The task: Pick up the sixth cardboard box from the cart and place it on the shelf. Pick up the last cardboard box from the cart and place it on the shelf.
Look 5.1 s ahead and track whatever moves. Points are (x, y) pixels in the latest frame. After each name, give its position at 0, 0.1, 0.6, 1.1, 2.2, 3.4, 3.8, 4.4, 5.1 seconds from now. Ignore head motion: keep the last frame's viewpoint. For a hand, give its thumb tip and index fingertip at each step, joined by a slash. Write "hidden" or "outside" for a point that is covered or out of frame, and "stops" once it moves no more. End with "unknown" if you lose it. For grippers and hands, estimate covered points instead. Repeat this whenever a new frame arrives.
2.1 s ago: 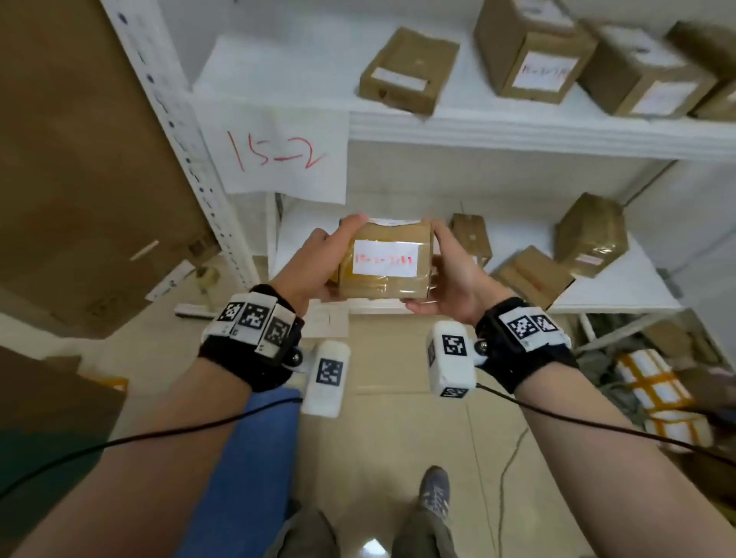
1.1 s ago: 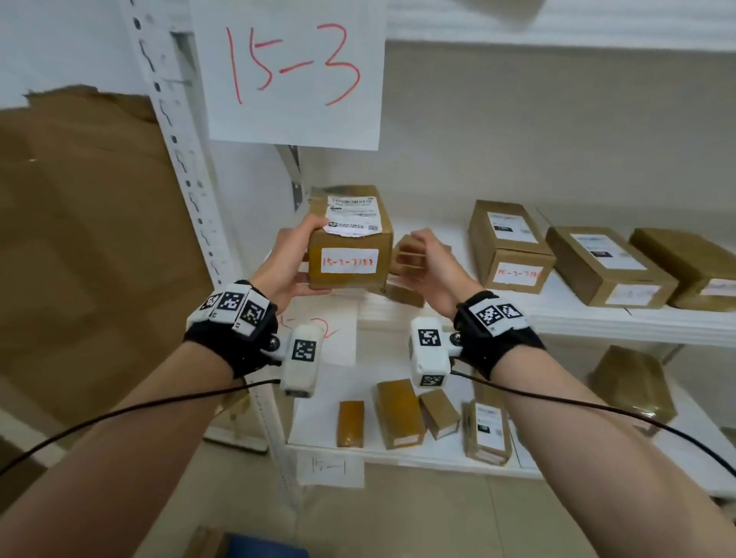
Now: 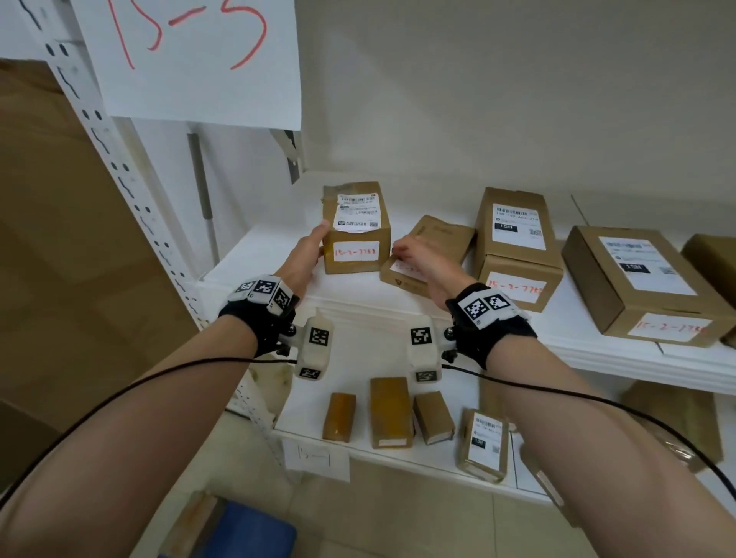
worn cardboard box with orange tape, labelled 15-3-7782: (192, 525) (192, 525) (192, 525) (192, 525) (192, 525) (182, 552) outside outside (341, 524)
left hand: (328, 223)/(345, 235) (330, 229)/(333, 240) (302, 275)/(302, 299) (213, 369)/(202, 391) outside outside/(162, 556) outside outside (302, 518)/(322, 514)
right hand: (396, 243)/(387, 253) (398, 245)/(391, 251) (359, 253)/(356, 260) (223, 344)/(227, 354) (167, 540)/(170, 545) outside outside (218, 549)/outside (360, 545)/(368, 540)

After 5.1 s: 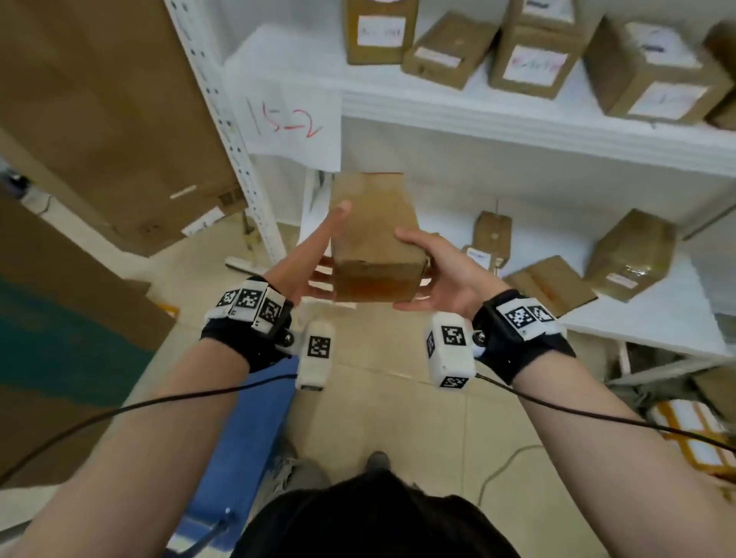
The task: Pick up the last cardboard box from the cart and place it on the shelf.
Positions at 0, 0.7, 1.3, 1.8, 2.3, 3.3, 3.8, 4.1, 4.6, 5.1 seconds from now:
worn cardboard box with orange tape, labelled 15-3-7782: (375, 236) (435, 199) (455, 208) (484, 188) (503, 189) (618, 126) outside hidden hidden hidden
left hand: (352, 201)/(358, 234) (460, 134)/(416, 173) (452, 235)/(404, 137) (465, 247)/(449, 116) (448, 193)/(528, 123) (576, 86)/(666, 21) outside unknown
right hand: (392, 236)/(395, 250) (429, 181)/(473, 170) (546, 140)/(484, 178) (569, 143)/(507, 161) (570, 179)/(514, 191) (714, 125)/(630, 131) outside unknown

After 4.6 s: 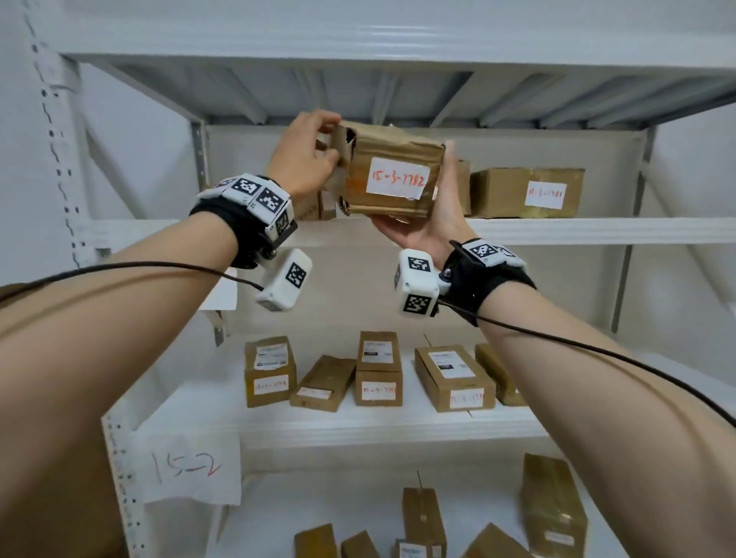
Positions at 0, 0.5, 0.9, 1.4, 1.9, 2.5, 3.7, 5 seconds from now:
worn cardboard box with orange tape, labelled 15-3-7782: (389, 170) (367, 186) (353, 187) (333, 184) (319, 192) (328, 193) (374, 105) (545, 195)
long low cardboard box labelled 15-3-7791: (313, 207) (255, 199) (252, 201) (246, 202) (246, 200) hidden hidden (332, 191)
taped cardboard box with slanted label 15-3-7780: (461, 186) (461, 186) (461, 186) (461, 186) (461, 186) (412, 189) (410, 190) (385, 191)
taped cardboard box labelled 15-3-7781: (527, 192) (527, 192) (527, 192) (527, 192) (527, 192) (527, 192) (490, 196) (476, 194)
left hand: (336, 150)/(338, 119) (326, 185)/(312, 160) (298, 199)/(293, 181) (233, 195)/(255, 184) (271, 202)/(264, 175) (316, 210)/(313, 169) (406, 88)/(356, 64) (446, 195)/(416, 174)
right hand: (451, 145)/(382, 174) (408, 145)/(376, 179) (379, 147)/(359, 179) (350, 146)/(333, 175) (340, 151)/(348, 183) (447, 146)/(444, 150) (512, 167)/(514, 173) (583, 158)/(579, 182)

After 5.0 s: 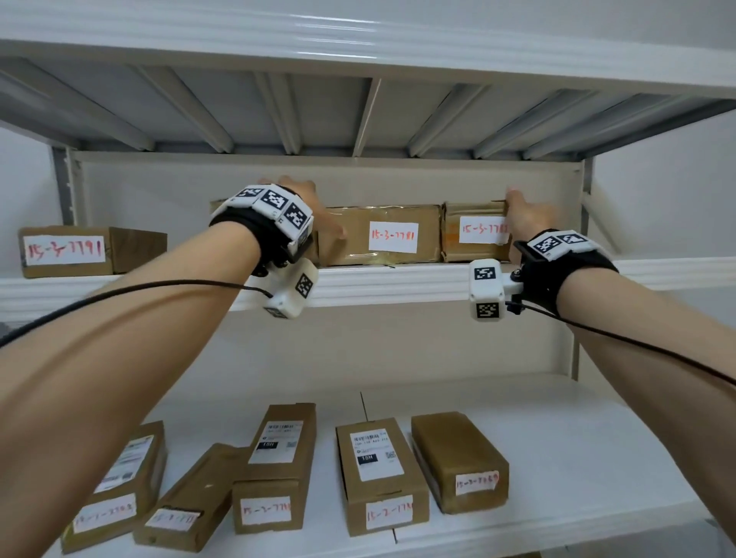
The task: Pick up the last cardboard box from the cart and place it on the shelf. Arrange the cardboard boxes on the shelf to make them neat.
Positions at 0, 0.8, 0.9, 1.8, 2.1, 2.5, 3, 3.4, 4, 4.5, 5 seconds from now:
worn cardboard box with orange tape, labelled 15-3-7782: (476, 232) (431, 233) stops
tall narrow cardboard box with shipping label: (276, 466) (276, 466) (276, 466) (276, 466) (276, 466) (276, 466) (276, 466) (276, 466) (276, 466) (283, 463) (295, 476)
long low cardboard box labelled 15-3-7791: (92, 251) (92, 251) (92, 251) (123, 251) (166, 247) (188, 247) stops
taped cardboard box with slanted label 15-3-7780: (267, 230) (288, 232) (274, 233) stops
taped cardboard box labelled 15-3-7781: (379, 235) (359, 236) stops
left hand: (341, 235)/(307, 209) (329, 215)/(297, 187) (312, 213)/(286, 194) (139, 244)/(126, 235) (171, 252)/(164, 242) (202, 226)/(202, 212) (175, 242)/(163, 250) (141, 340)/(126, 364) (230, 428)/(221, 417) (312, 463)/(296, 430) (327, 481)/(310, 445)
right hand: (512, 187)/(512, 216) (409, 203)/(418, 210) (391, 196)/(402, 201) (215, 206)/(228, 214) (229, 215)/(242, 226) (237, 220)/(239, 226) (192, 229)/(179, 236) (154, 347)/(146, 377) (280, 405)/(282, 411) (392, 425)/(397, 428) (419, 464)/(412, 465)

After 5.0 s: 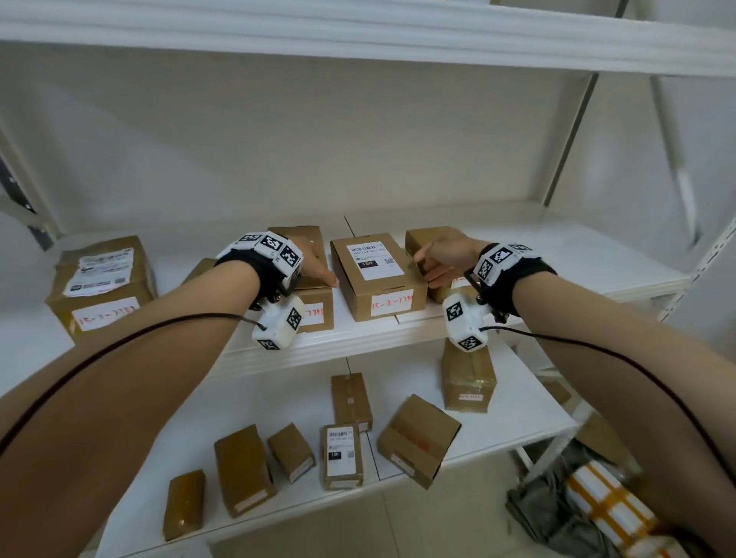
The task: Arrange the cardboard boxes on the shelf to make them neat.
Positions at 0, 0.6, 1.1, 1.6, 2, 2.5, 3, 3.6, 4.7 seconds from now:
small cardboard box with torn shipping label: (101, 288) (101, 288) (101, 288) (101, 288) (101, 288) (101, 288) (107, 276) (81, 216) (194, 189)
tall narrow cardboard box with shipping label: (304, 277) (298, 282) (303, 278) (289, 273) (261, 291) (261, 291) (261, 291) (261, 291) (316, 261)
wide cardboard box with shipping label: (378, 275) (364, 276) (364, 276) (364, 275) (359, 272) (317, 207) (215, 215) (189, 229) (249, 266)
tape-wrapped brown box with rounded edges: (437, 255) (437, 255) (453, 264) (447, 256) stops
left hand: (336, 280)/(311, 253) (329, 278)/(304, 257) (330, 276)/(305, 251) (311, 254)/(256, 235) (256, 238)/(228, 238) (147, 248)/(112, 243) (158, 276)/(101, 249) (117, 207)/(47, 177) (227, 176)/(169, 150)
right hand: (425, 263)/(415, 266) (481, 224)/(462, 233) (465, 254)/(481, 240) (338, 267)/(369, 248) (327, 275)/(370, 241) (275, 211)/(330, 179) (179, 210)/(242, 186) (151, 205)/(217, 224) (307, 271)/(328, 240)

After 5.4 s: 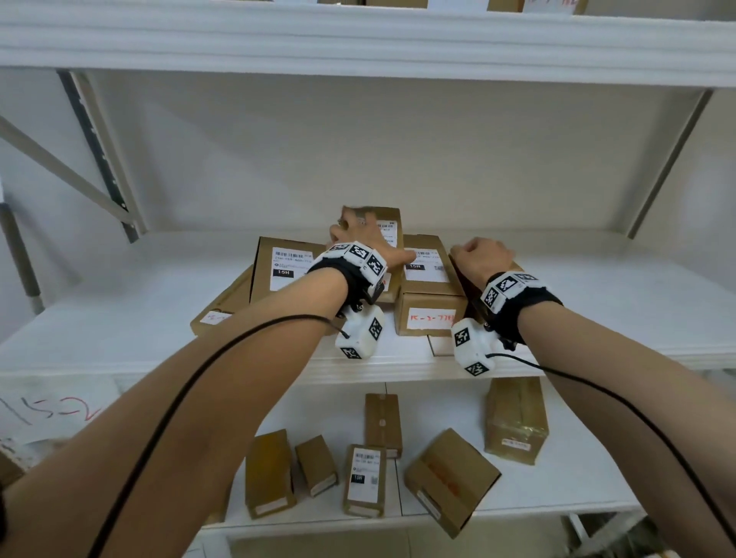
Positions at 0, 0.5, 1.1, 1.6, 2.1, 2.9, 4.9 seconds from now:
small cardboard box with torn shipping label: (374, 247) (361, 285) stops
flat thin cardboard box: (227, 306) (231, 297) (236, 287) (217, 300) (204, 296) (236, 257) (228, 295)
tall narrow cardboard box with shipping label: (429, 284) (429, 284) (429, 284) (429, 284) (429, 284) (400, 256) (382, 291)
wide cardboard box with shipping label: (285, 272) (310, 290) (291, 287) (292, 285) (292, 285) (295, 263) (280, 293)
tape-wrapped brown box with rounded edges: (489, 288) (497, 289) (496, 286) (495, 290) (493, 286) (461, 261) (429, 294)
left hand: (414, 257)/(367, 219) (303, 231)/(273, 219) (264, 255)/(263, 281) (260, 270)/(261, 294) (261, 305)/(249, 289) (313, 277)/(263, 250) (316, 415)/(305, 440)
right hand: (453, 249)/(458, 260) (467, 270)/(509, 270) (448, 268)/(485, 264) (455, 273)/(483, 272) (455, 271)/(481, 268) (420, 246)/(450, 244) (337, 395)/(344, 422)

